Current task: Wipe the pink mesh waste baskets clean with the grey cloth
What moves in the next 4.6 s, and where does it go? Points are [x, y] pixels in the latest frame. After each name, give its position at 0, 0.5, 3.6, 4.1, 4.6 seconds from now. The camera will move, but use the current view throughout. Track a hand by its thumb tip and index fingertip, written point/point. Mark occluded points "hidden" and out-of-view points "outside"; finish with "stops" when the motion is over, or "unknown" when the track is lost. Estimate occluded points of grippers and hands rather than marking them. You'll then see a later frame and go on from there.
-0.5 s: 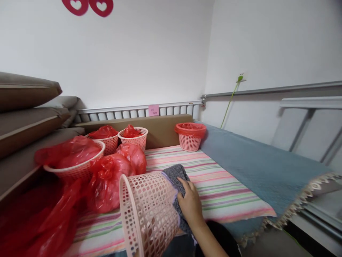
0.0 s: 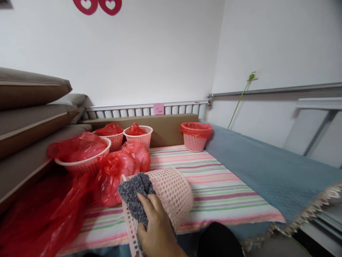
empty pink mesh waste basket: hidden [155, 210] hidden [154, 207] [158, 201]
grey cloth: [138, 198] [182, 194] [144, 200] [183, 196] [141, 200]
right hand: [146, 225]/[137, 193] [187, 194]/[183, 179] [156, 221]/[143, 194] [189, 192]/[184, 178] [153, 224]/[138, 196]

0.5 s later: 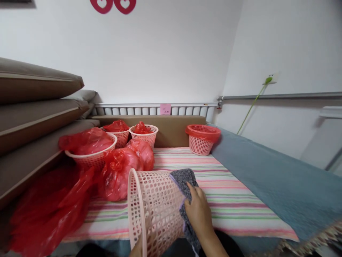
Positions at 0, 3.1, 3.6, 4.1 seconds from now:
empty pink mesh waste basket: [158, 208] hidden [158, 205] [162, 201]
grey cloth: [186, 196] [148, 198] [187, 198] [145, 197]
right hand: [192, 197]/[188, 181] [159, 220]/[148, 192] [194, 195]/[189, 180] [156, 223]/[142, 193]

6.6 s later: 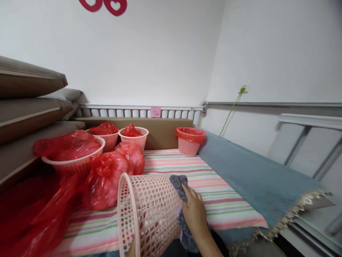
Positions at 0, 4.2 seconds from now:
grey cloth: [182, 206] [145, 210]
right hand: [189, 201]/[183, 184] [159, 228]/[149, 202]

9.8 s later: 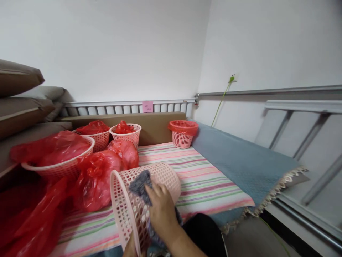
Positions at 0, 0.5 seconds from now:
grey cloth: [144, 194] [175, 189]
left hand: [148, 240]/[148, 215] [147, 223]/[133, 196]
right hand: [156, 204]/[146, 184] [179, 186]/[175, 174]

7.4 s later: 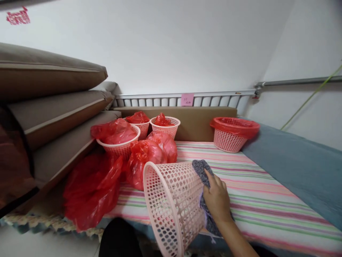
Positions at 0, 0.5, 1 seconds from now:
empty pink mesh waste basket: [175, 203] [177, 202] [175, 194]

